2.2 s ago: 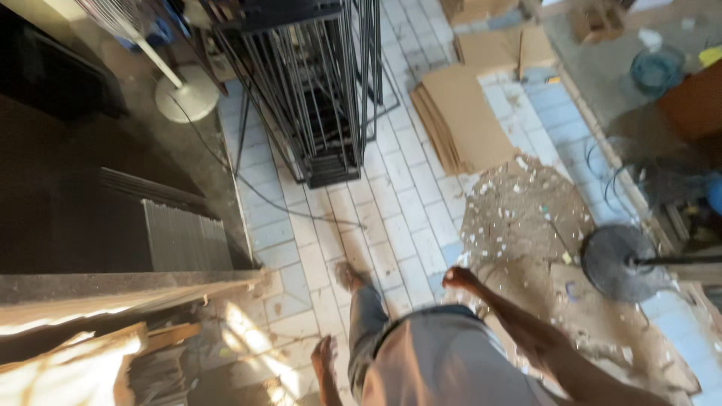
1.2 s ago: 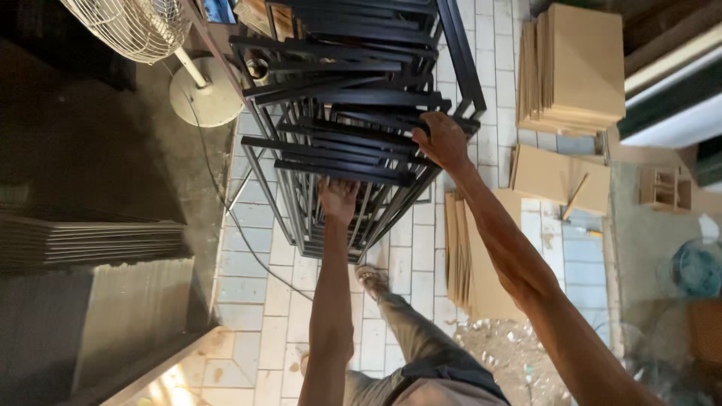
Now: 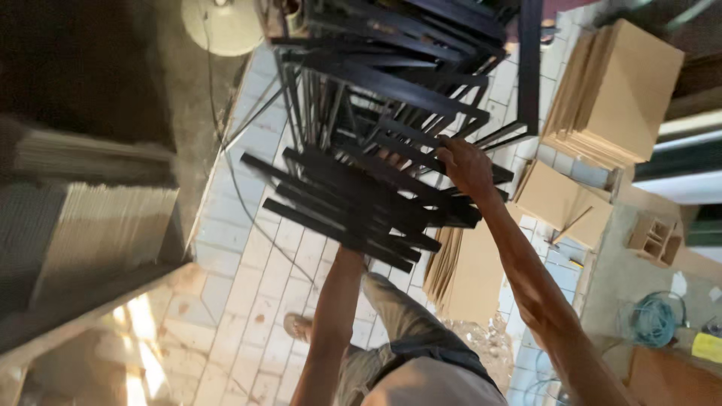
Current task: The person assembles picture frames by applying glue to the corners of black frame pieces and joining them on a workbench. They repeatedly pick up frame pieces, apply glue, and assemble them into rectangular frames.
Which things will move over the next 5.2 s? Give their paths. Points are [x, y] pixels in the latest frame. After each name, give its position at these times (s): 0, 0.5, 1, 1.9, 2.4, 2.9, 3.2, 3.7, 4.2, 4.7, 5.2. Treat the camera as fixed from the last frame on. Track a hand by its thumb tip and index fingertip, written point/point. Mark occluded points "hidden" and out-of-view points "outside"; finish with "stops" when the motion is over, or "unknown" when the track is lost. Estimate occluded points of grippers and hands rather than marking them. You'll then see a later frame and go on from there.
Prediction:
bundle of black picture frames: [355, 203] [339, 252] [304, 314] outside outside outside outside outside outside stops
left hand: [350, 167]/[383, 156] [331, 225]/[361, 212] [277, 354]/[298, 331] outside outside outside outside outside outside outside outside
right hand: [431, 151]/[439, 135] [404, 244]/[402, 214] [364, 292]/[359, 275] outside outside outside outside outside outside outside outside

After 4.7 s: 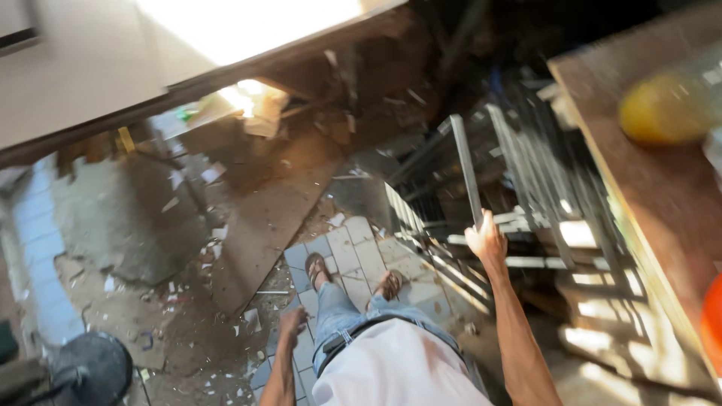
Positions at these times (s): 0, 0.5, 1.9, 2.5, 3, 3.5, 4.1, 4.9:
long black picture frame: [457, 197] [324, 193] [153, 74] [163, 72] [163, 72] [163, 72] [145, 70] [152, 76]
yellow glue bottle with purple nozzle: hidden hidden hidden hidden outside outside [8, 39] [16, 115]
left hand: [305, 294]/[311, 299] [253, 275]/[264, 281] [101, 134]/[122, 137] [183, 191]/[196, 190] [122, 214]/[135, 210] [57, 211]/[67, 208] [46, 176]/[46, 172] [58, 173]/[59, 173]
right hand: [470, 226]/[479, 212] [361, 235]/[350, 221] [316, 108]/[314, 114] [248, 171]/[245, 166] [90, 91]/[95, 103] outside [14, 49]/[15, 39] [37, 124]/[31, 122]

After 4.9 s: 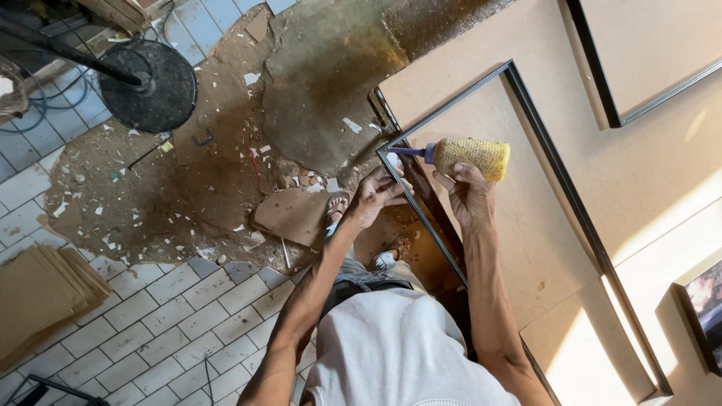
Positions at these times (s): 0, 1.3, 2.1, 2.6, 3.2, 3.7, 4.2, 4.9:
long black picture frame: [525, 254] [520, 248] [524, 261] [518, 276] [511, 267] [512, 262] [518, 268] [529, 271]
yellow glue bottle with purple nozzle: [468, 158] [570, 92] [586, 206] [631, 332] outside outside outside [521, 278]
left hand: [402, 188]/[400, 175] [403, 187]/[402, 174] [387, 181]/[389, 167] [401, 210]/[405, 204] [387, 197]/[393, 190] [395, 202]/[397, 195] [396, 201]/[394, 194] [421, 221]/[421, 212]
right hand: [459, 172]/[461, 167] [548, 97]/[581, 74] [555, 192]/[601, 187] [604, 309]/[639, 323] outside outside outside [500, 288]/[511, 262]

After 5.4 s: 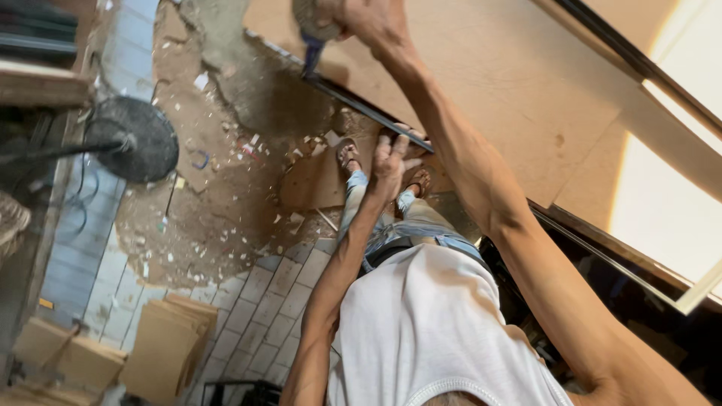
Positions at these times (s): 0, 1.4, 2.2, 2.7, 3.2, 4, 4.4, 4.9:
long black picture frame: [530, 118] [487, 102] [544, 112] [466, 130] [336, 73] outside stops
long black picture frame: hidden hidden hidden hidden hidden hidden outside [549, 377]
yellow glue bottle with purple nozzle: [316, 17] outside outside stops
left hand: [403, 135]/[406, 130] [349, 112]/[353, 105] [317, 79]/[321, 72] [157, 80]/[177, 89] [158, 174]/[167, 164] [457, 43]/[463, 40] [482, 193]/[486, 187] [476, 254]/[476, 244]
right hand: [317, 9]/[325, 1] outside [532, 228]/[514, 211] [516, 233]/[517, 215] [475, 108]/[468, 99] [520, 319]/[520, 309] outside outside

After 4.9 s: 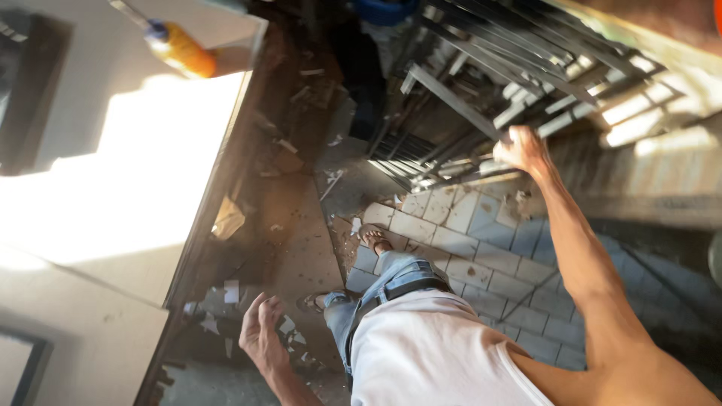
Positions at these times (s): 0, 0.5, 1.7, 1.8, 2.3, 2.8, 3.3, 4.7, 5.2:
long black picture frame: [446, 130] [387, 173] [133, 318] [151, 303] [152, 288] [117, 298] [94, 367] [101, 363] [100, 362]
yellow glue bottle with purple nozzle: [183, 52] [183, 52] [183, 52] [183, 52] [162, 17] outside outside outside outside
left hand: [264, 305]/[263, 295] [284, 308]/[284, 298] outside outside outside outside outside [180, 389]/[174, 397] [184, 391]/[178, 394]
right hand: [495, 144]/[505, 141] [451, 181]/[433, 169] [210, 69]/[213, 65] [224, 24]/[217, 40] outside [21, 251]/[8, 243] outside outside outside

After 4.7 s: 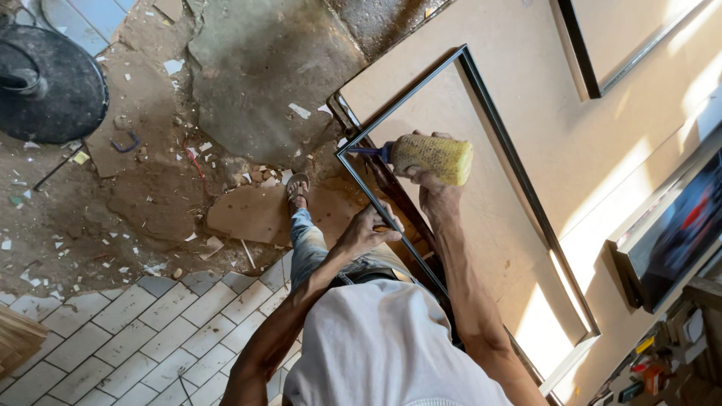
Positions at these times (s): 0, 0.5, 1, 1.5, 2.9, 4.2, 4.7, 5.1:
long black picture frame: [474, 226] [475, 225] [481, 234] [482, 243] [424, 218] [494, 240] [495, 230] [490, 241]
yellow glue bottle with purple nozzle: [431, 159] [493, 113] [534, 84] [531, 203] outside [434, 173] [424, 171] [504, 316]
left hand: [399, 237]/[389, 216] [396, 240]/[389, 220] [393, 238]/[385, 218] [368, 230]/[365, 212] [333, 193]/[331, 177] [389, 229]/[386, 212] [391, 230]/[387, 213] [374, 215]/[370, 199]
right hand: [415, 178]/[439, 137] [476, 127]/[498, 93] [506, 79]/[539, 58] [503, 190]/[542, 185] [559, 393]/[584, 403] [418, 188]/[429, 158] [402, 187]/[438, 166] [485, 310]/[499, 300]

